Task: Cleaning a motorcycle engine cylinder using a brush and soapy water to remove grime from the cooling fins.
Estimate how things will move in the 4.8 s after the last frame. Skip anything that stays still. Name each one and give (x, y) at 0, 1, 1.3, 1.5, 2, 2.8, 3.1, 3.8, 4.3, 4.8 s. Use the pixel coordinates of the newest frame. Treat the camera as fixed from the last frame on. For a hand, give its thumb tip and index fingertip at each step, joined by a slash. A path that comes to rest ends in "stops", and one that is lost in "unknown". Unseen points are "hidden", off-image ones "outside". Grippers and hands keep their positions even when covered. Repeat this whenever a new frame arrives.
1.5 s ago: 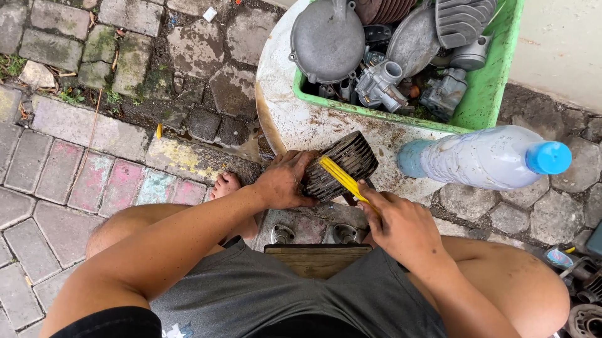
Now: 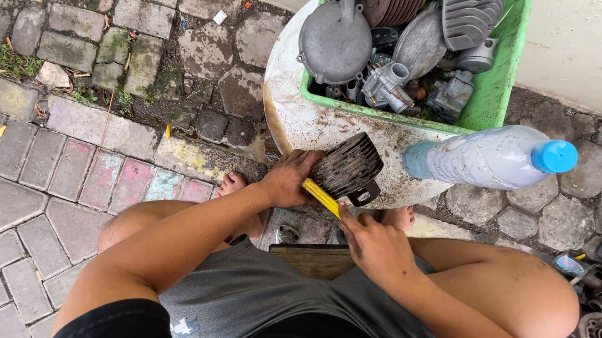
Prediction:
dark finned engine cylinder: (346, 168) (345, 170) (346, 170) (350, 172) (368, 169) (359, 158) (337, 156) (340, 180) stops
yellow wire brush: (331, 204) (365, 177) (370, 177) (395, 175) (415, 175) (428, 180) (412, 183) (378, 170) (349, 179) (379, 168)
left hand: (316, 206)/(321, 152) (321, 205)/(321, 155) (326, 205)/(322, 153) (341, 218)/(323, 150) (386, 194)/(358, 141) (348, 190)/(356, 137) (322, 189)/(329, 135) (320, 205)/(337, 152) (322, 211)/(324, 157) (322, 206)/(325, 151)
right hand: (343, 232)/(341, 207) (373, 213)/(374, 196) (384, 207)/(381, 189) (400, 201)/(400, 185) (415, 204)/(420, 183) (429, 208)/(435, 185) (418, 212)/(419, 186) (378, 195)/(383, 176) (365, 219)/(355, 201) (387, 195)/(382, 180)

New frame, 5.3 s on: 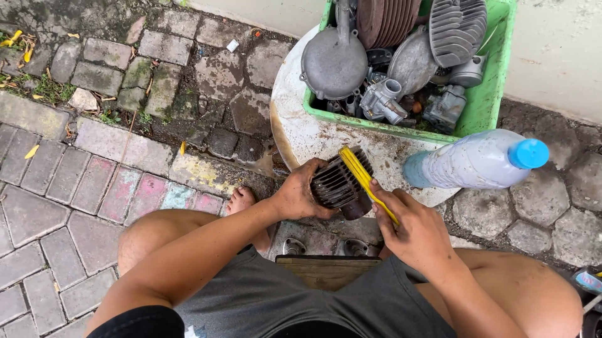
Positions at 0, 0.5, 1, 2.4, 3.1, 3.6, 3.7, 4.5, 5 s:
dark finned engine cylinder: (341, 182) (358, 166) (354, 167) (357, 170) (355, 181) stops
yellow wire brush: (367, 183) (382, 162) (350, 181) (353, 192) (338, 157) (336, 178) (330, 182) (320, 164) (500, 134)
plastic bottle with blue cap: (473, 161) (473, 161) (473, 161) (473, 161) (473, 161) (458, 173) (466, 179) (492, 145) (510, 121)
left hand: (339, 212)/(330, 166) (360, 193)/(349, 152) (345, 202)/(336, 161) (338, 214)/(338, 158) (351, 132)/(364, 144) (350, 156)/(359, 164) (350, 163)/(353, 171) (325, 127)/(350, 126) (558, 185)/(515, 104)
right hand: (377, 211)/(371, 195) (397, 194)/(385, 170) (366, 224)/(358, 184) (366, 219)/(356, 193) (475, 186)/(578, 170) (458, 182)/(530, 186) (467, 193)/(550, 199) unknown

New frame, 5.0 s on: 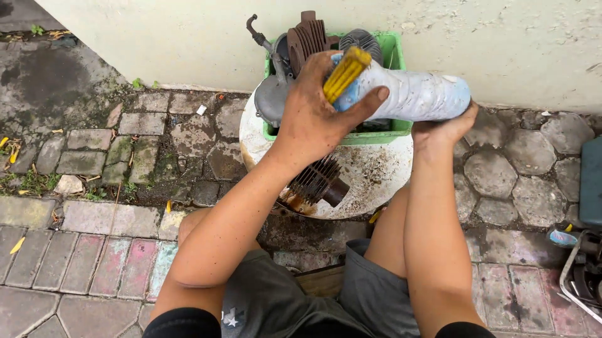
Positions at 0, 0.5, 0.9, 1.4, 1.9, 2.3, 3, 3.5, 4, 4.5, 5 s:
yellow wire brush: (344, 77) (281, 107) (231, 109) (248, 118) (226, 109) (265, 121) (275, 112) (275, 114) (272, 125) (269, 109) (277, 123)
plastic bottle with blue cap: (403, 95) (364, 71) (389, 64) (399, 71) (417, 58) (393, 88) (378, 70) (400, 94) (394, 88) (433, 53) (398, 85)
left hand: (376, 93)/(349, 62) (363, 108)/(320, 77) (266, 80)/(277, 75) (271, 92)/(285, 108) (235, 75)/(273, 68) (264, 87)/(298, 78) (248, 80)/(293, 52) (279, 77)/(308, 76) (274, 92)/(287, 87) (277, 82)/(305, 60) (274, 87)/(289, 86)
right hand: (481, 82)/(471, 62) (413, 81)/(390, 66) (467, 73)/(470, 75) (417, 44)/(522, 12) (465, 83)/(454, 66) (479, 62)/(505, 70) (448, 85)/(440, 78) (486, 72)/(519, 81) (427, 88)/(514, 77) (461, 102)/(449, 78) (427, 82)/(515, 71)

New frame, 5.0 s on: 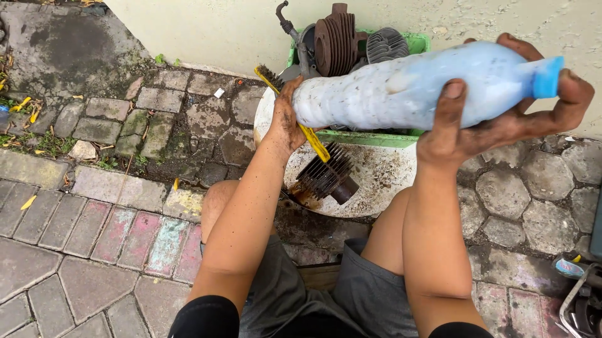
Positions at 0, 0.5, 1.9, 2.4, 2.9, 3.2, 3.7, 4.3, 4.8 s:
yellow wire brush: (294, 115) (288, 101) (288, 87) (300, 114) (313, 122) (271, 116) (289, 155) (291, 163) (291, 166)
plastic bottle with blue cap: (421, 91) (421, 81) (451, 69) (426, 91) (445, 79) (410, 152) (406, 183) (402, 168) (398, 174)
left hand: (296, 78)/(312, 79) (278, 66)/(307, 60) (294, 62)/(328, 44) (319, 78)/(337, 88) (333, 106)/(350, 100) (297, 123)/(300, 131) (301, 159)/(290, 165) (300, 169)/(300, 162) (300, 170)/(303, 158)
right hand: (459, 85)/(555, 83) (509, 75)/(517, 67) (504, 94)/(486, 72) (510, 69)/(547, 75) (435, 89)/(477, 39) (407, 173)/(396, 126) (401, 199)/(396, 163) (397, 185)/(394, 153) (392, 191)/(379, 161)

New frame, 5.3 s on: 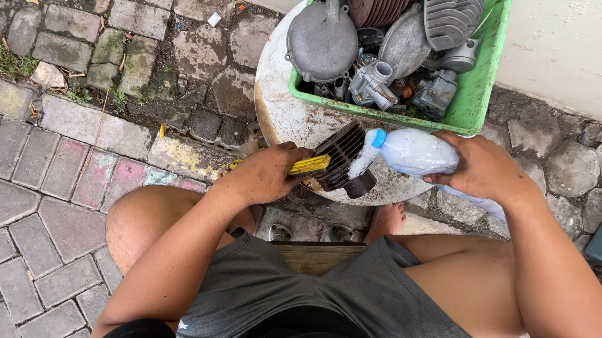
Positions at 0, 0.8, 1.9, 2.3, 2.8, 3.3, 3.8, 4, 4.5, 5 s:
plastic bottle with blue cap: (440, 164) (441, 170) (431, 174) (437, 170) (442, 171) (441, 156) (442, 149) (440, 154) (438, 166) (433, 155)
left hand: (309, 178)/(314, 158) (303, 181)/(313, 156) (293, 185)/(309, 155) (296, 182)/(310, 157) (296, 182)/(310, 156) (292, 183)/(308, 156) (294, 182)/(309, 156) (296, 183)/(309, 156) (292, 185)/(308, 155) (289, 187)/(309, 156)
right hand: (428, 183)/(429, 139) (423, 191)/(416, 146) (423, 197)/(411, 152) (424, 190)/(414, 148) (437, 182)/(410, 144) (429, 167)/(416, 131) (426, 165)/(425, 124) (433, 164)/(415, 128) (429, 178)/(400, 141) (424, 167)/(414, 133)

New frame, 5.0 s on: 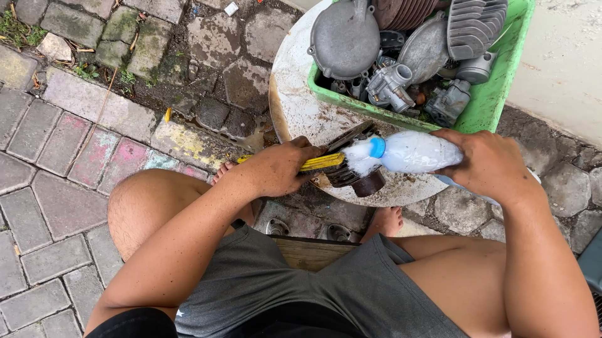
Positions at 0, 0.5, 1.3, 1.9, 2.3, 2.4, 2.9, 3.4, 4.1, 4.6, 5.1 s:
yellow wire brush: (305, 164) (308, 163) (307, 164) (324, 147) (333, 142) (349, 159) (432, 146) (404, 145) (353, 180) (344, 180) (340, 191)
plastic bottle with blue cap: (449, 160) (450, 151) (453, 167) (490, 157) (499, 164) stops
left hand: (306, 178)/(328, 149) (313, 175)/(329, 149) (312, 175)/(329, 146) (340, 157)/(342, 137) (375, 157)/(388, 133) (396, 171)/(417, 143) (401, 206)/(402, 124) (364, 187)/(363, 120) (334, 190)/(362, 122) (327, 192)/(354, 123) (311, 174)/(332, 144)
right hand: (440, 170)/(432, 136) (439, 162)/(438, 127) (444, 181)/(451, 143) (477, 169)/(500, 144) (563, 215)/outside (599, 276)/outside (434, 195)/(433, 170) (416, 183)/(405, 168) (373, 223)/(367, 189) (352, 224)/(352, 195) (347, 230)/(342, 208)

